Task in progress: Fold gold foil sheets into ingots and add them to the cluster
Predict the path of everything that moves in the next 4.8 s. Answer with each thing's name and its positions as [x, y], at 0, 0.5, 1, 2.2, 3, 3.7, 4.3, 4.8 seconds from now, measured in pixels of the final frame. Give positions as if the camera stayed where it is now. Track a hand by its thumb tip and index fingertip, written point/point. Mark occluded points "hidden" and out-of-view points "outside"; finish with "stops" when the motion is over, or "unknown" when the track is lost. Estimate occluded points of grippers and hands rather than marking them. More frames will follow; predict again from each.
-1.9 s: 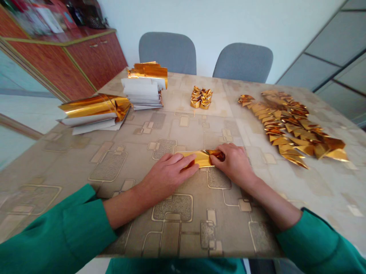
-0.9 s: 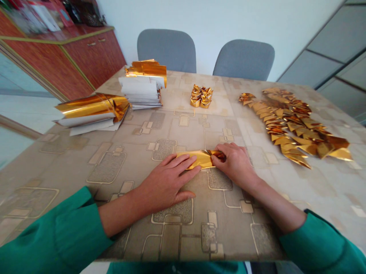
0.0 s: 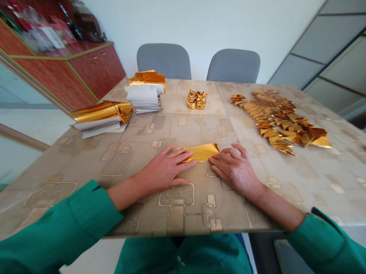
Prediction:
gold foil sheet: [200, 153] [198, 153] [197, 152] [193, 158] [192, 159] [192, 159] [194, 157] [195, 158]
left hand: [189, 184]/[196, 163] [176, 179]/[181, 165] [188, 173]/[190, 163] [185, 171]/[184, 165] [184, 161]/[180, 160] [183, 161]/[179, 162] [187, 165]/[188, 164] [182, 174]/[189, 169]
right hand: [214, 164]/[209, 162] [219, 164]/[214, 163] [202, 167]/[198, 164] [193, 164]/[195, 169] [196, 160]/[200, 168] [197, 162]/[201, 166] [197, 162]/[199, 163] [202, 163]/[203, 165]

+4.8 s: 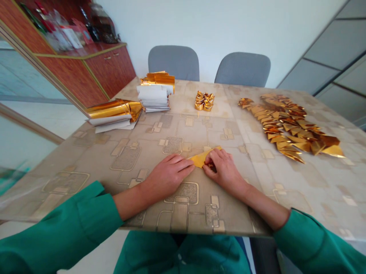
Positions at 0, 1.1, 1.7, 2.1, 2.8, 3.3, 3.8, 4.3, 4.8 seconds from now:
gold foil sheet: [201, 158] [202, 157] [197, 161] [196, 161] [198, 160] [203, 163] [200, 164] [198, 160] [197, 167]
left hand: [187, 173]/[194, 168] [196, 177]/[201, 169] [193, 183]/[196, 169] [188, 183]/[195, 169] [187, 174]/[191, 162] [182, 175]/[192, 165] [196, 169]/[196, 166] [193, 170]/[194, 169] [190, 186]/[189, 178]
right hand: [206, 164]/[208, 165] [210, 168]/[205, 168] [200, 166]/[193, 160] [202, 162]/[196, 155] [207, 162]/[200, 154] [219, 170]/[210, 167] [210, 181]/[205, 177] [205, 192]/[197, 172] [201, 177]/[199, 180]

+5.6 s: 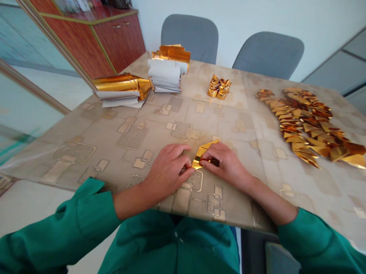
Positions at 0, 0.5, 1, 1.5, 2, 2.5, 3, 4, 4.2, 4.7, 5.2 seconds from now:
left hand: [191, 168]/[187, 170] [197, 170]/[199, 167] [194, 176]/[201, 172] [190, 177]/[199, 172] [186, 179]/[192, 174] [198, 167]/[194, 168] [196, 160]/[192, 155] [201, 154]/[195, 158] [197, 160]/[196, 161] [195, 162]/[198, 161] [196, 165]/[206, 157]
right hand: [202, 160]/[206, 163] [202, 160]/[203, 160] [212, 160]/[212, 157] [213, 173]/[206, 169] [217, 171]/[212, 170] [214, 139]/[213, 143] [210, 147]/[207, 146] [218, 160]/[215, 163] [215, 160]/[211, 162] [212, 159]/[210, 161] [209, 152]/[210, 152]

